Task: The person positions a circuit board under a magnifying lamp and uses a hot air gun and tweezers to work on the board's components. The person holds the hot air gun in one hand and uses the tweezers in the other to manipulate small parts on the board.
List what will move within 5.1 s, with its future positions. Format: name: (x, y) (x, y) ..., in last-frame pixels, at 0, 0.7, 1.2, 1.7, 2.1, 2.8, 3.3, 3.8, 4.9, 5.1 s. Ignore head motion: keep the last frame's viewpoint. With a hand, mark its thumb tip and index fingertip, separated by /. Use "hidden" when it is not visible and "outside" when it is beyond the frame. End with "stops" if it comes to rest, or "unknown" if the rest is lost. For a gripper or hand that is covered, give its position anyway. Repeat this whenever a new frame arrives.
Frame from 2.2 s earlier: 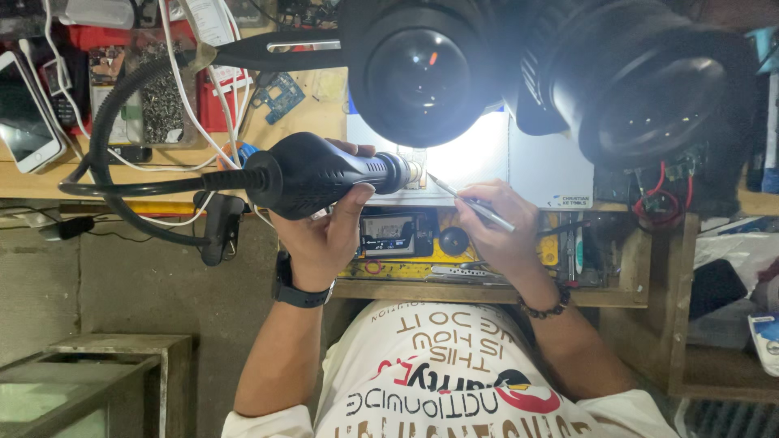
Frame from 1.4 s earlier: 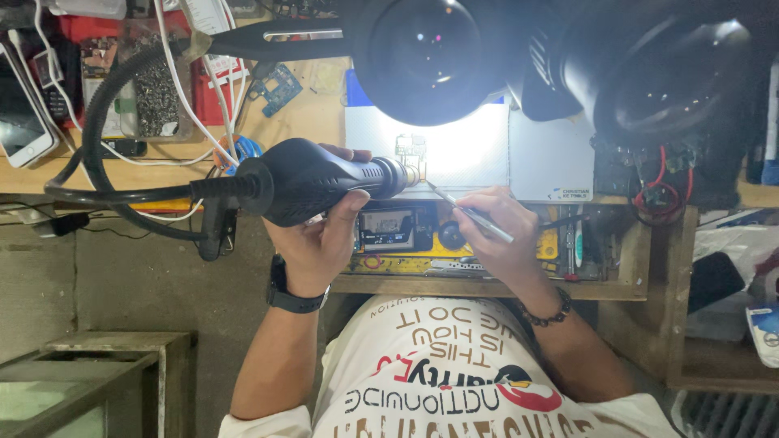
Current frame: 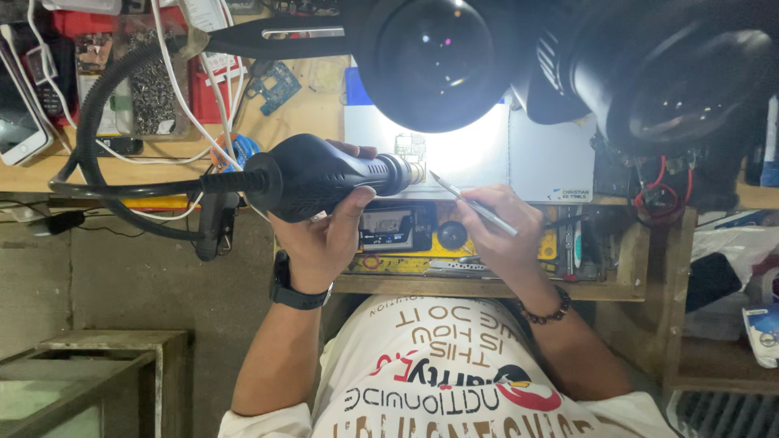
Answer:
black hot air gun: (315, 176) (310, 176) (311, 177) (311, 176) (311, 176) (310, 180) (304, 180) stops
slim silver metal tweezers: (472, 204) (468, 202) (468, 203) (466, 205) (466, 209) (464, 216) stops
left hand: (377, 188)/(342, 157) (371, 187)/(341, 160) (371, 184)/(340, 162) (372, 184)/(331, 156) (370, 186)/(333, 153) (368, 188)/(336, 161) (364, 188)/(326, 161) (357, 189)/(319, 158) stops
right hand: (462, 203)/(467, 195) (459, 199)/(464, 191) (457, 200)/(463, 192) (456, 202)/(462, 194) (456, 205)/(460, 197) (455, 214)/(458, 205) stops

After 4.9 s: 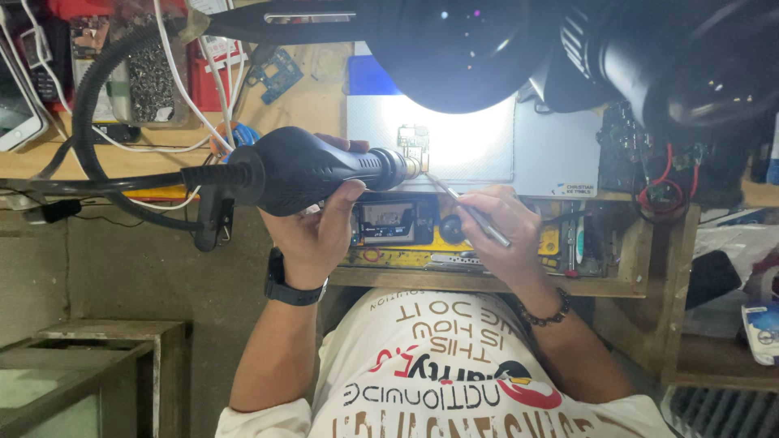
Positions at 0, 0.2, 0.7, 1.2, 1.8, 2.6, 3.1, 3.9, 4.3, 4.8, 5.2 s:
slim silver metal tweezers: (469, 211) (469, 210) (462, 213) (449, 219) (430, 223) (428, 221) (428, 221) (428, 222) (426, 222) (428, 221) (433, 219)
right hand: (461, 210)/(462, 199) (460, 210)/(462, 198) (456, 211)/(458, 201) (442, 217)/(446, 211) (420, 221)/(427, 211) (420, 226)/(422, 212) (422, 226)/(422, 214) (420, 228)/(420, 214) (421, 230)/(419, 216) (424, 227)/(421, 219) (426, 231)/(427, 217)

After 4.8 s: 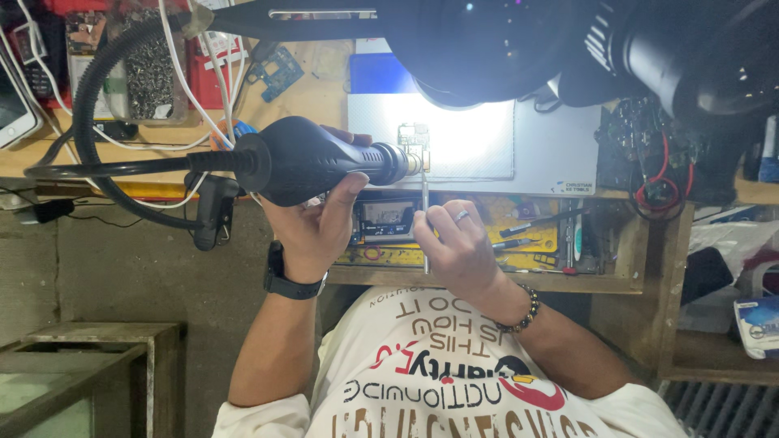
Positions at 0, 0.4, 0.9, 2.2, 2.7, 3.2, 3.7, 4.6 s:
slim silver metal tweezers: (425, 220) (430, 218) (487, 180) (491, 162) (482, 179) (470, 200) (464, 205) (461, 213)
left hand: (368, 174)/(331, 142) (368, 172)/(332, 145) (370, 170)/(341, 146) (373, 172)/(340, 145) (371, 172)/(347, 152) (373, 173)/(335, 138) (373, 173)/(336, 138) (366, 176)/(329, 148)
right hand: (421, 227)/(418, 218) (423, 230)/(424, 216) (481, 183)/(478, 172) (480, 166)/(482, 156) (475, 183)/(478, 173) (462, 197)/(469, 188) (455, 202)/(463, 197) (454, 208)/(462, 201)

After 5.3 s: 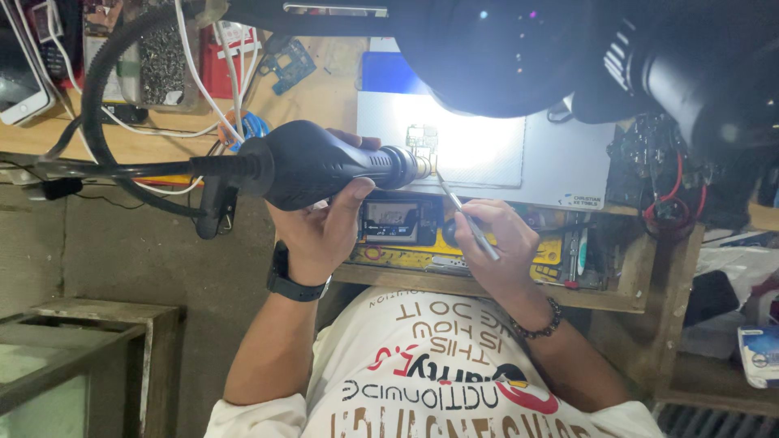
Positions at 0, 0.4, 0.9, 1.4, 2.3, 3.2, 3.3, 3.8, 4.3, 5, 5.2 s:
black hot air gun: (313, 164) (317, 163) (318, 164) (319, 162) (325, 154) (316, 161) (317, 163) (328, 156) (324, 153) stops
slim silver metal tweezers: (466, 217) (467, 217) (467, 218) (469, 216) (484, 192) (491, 191) (490, 191) (490, 191) (501, 187) (495, 171) (495, 171)
left hand: (374, 179)/(343, 148) (376, 176)/(348, 156) (375, 180)/(348, 156) (374, 177)/(347, 153) (380, 169)/(361, 156) (373, 174)/(344, 147) (375, 178)/(346, 154) (384, 172)/(362, 151) (382, 169)/(357, 144) (378, 171)/(347, 139) (379, 170)/(349, 144)
right hand: (460, 214)/(468, 208) (460, 213)/(468, 207) (459, 216)/(467, 209) (461, 214)/(469, 208) (480, 195)/(481, 185) (488, 193)/(487, 183) (488, 193)/(487, 183) (488, 195)/(487, 185) (491, 189)/(492, 178) (497, 176)/(496, 167) (497, 173)/(494, 165)

